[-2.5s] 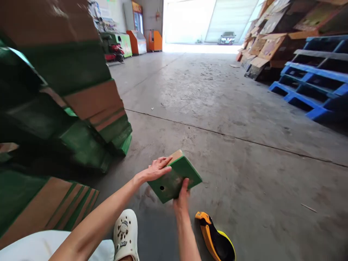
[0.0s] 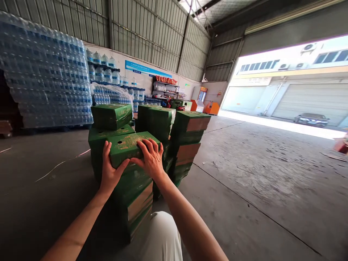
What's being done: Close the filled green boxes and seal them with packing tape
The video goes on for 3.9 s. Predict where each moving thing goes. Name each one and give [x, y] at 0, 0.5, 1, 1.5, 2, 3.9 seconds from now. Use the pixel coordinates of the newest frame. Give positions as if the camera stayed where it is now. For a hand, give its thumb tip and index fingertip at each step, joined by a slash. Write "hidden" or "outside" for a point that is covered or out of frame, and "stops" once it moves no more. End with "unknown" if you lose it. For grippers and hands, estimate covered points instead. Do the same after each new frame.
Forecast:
left hand: [130, 157]/[111, 140] [99, 145]/[82, 138] [93, 150]/[91, 141] [184, 209]/[189, 197] outside outside
right hand: [133, 155]/[137, 140] [140, 160]/[136, 139] [145, 164]/[141, 142] [215, 207]/[209, 192] unknown

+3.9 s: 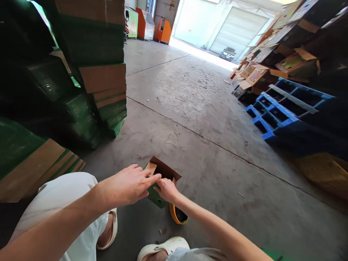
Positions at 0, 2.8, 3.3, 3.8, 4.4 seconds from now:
green cardboard box filled with produce: [159, 183] [152, 205] [150, 203] stops
left hand: [145, 190]/[160, 177] [143, 199]/[143, 185] unknown
right hand: [156, 187]/[156, 186] [169, 212]/[169, 207] [146, 207]/[149, 202] [143, 208]/[147, 199] [153, 205]/[153, 199]

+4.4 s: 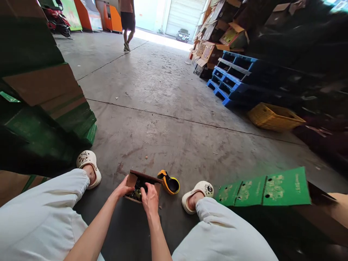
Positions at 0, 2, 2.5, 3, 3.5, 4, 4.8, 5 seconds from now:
left hand: [136, 188]/[132, 175] [133, 178]/[134, 174] [133, 174]/[127, 170] [133, 179]/[128, 173] [134, 184]/[128, 175] [133, 183]/[127, 174] [132, 181]/[125, 173] [133, 185]/[131, 171]
right hand: [144, 187]/[144, 183] [156, 184]/[157, 177] [156, 185]/[154, 177] [157, 180]/[156, 175] [154, 181]/[157, 177] [132, 193]/[142, 181] [139, 180]/[143, 173] [141, 179]/[142, 174]

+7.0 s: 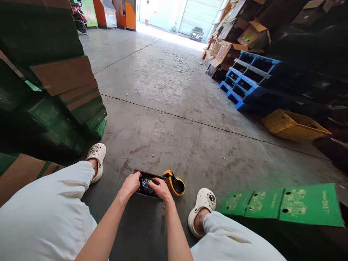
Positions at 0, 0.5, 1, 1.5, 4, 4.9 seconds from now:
green cardboard box filled with produce: [149, 185] [149, 190] [150, 190] [146, 195] [147, 190] [147, 191]
right hand: [149, 183]/[148, 181] [151, 181]/[150, 186] [146, 198]/[142, 191] [142, 201]/[144, 193] [149, 207]/[153, 196] [151, 192]/[156, 180]

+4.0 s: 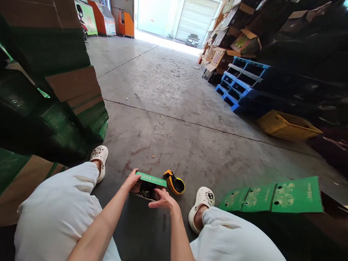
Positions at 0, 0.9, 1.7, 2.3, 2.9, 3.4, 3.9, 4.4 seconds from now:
orange and yellow tape dispenser: [174, 182] [174, 182] [174, 182] [174, 182] [173, 180] [173, 166] [147, 179] [145, 181]
left hand: [142, 174]/[139, 171] [148, 201]/[152, 181] [143, 197]/[148, 178] [138, 197]/[149, 176] [139, 199]/[150, 177] [138, 198]/[149, 176] [141, 199]/[151, 179] [129, 180]/[130, 175]
right hand: [151, 203]/[154, 193] [153, 190]/[157, 179] [155, 204]/[152, 179] [155, 203]/[151, 180] [168, 180]/[174, 183] [171, 161]/[172, 169] [144, 177]/[146, 182] [140, 177]/[143, 183]

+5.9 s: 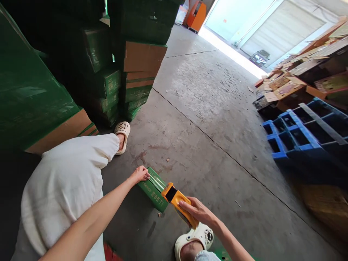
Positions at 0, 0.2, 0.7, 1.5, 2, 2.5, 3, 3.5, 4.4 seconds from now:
orange and yellow tape dispenser: [180, 204] [168, 197] [156, 183] [156, 183] [156, 182] [156, 183] [159, 184] [162, 187] [169, 199]
left hand: [149, 171]/[147, 172] [146, 168]/[146, 172] [145, 167]/[144, 169] [140, 164]/[137, 163] [134, 163]/[136, 164] [140, 173]/[139, 167] [142, 186]/[153, 167] [143, 190]/[155, 174] [146, 197]/[161, 177]
right hand: [177, 200]/[179, 208] [169, 197]/[168, 201] [155, 180]/[155, 185] [156, 181]/[159, 188] [156, 180]/[158, 187] [156, 180]/[158, 187] [159, 181]/[161, 188] [160, 185]/[164, 193] [163, 194]/[172, 200]

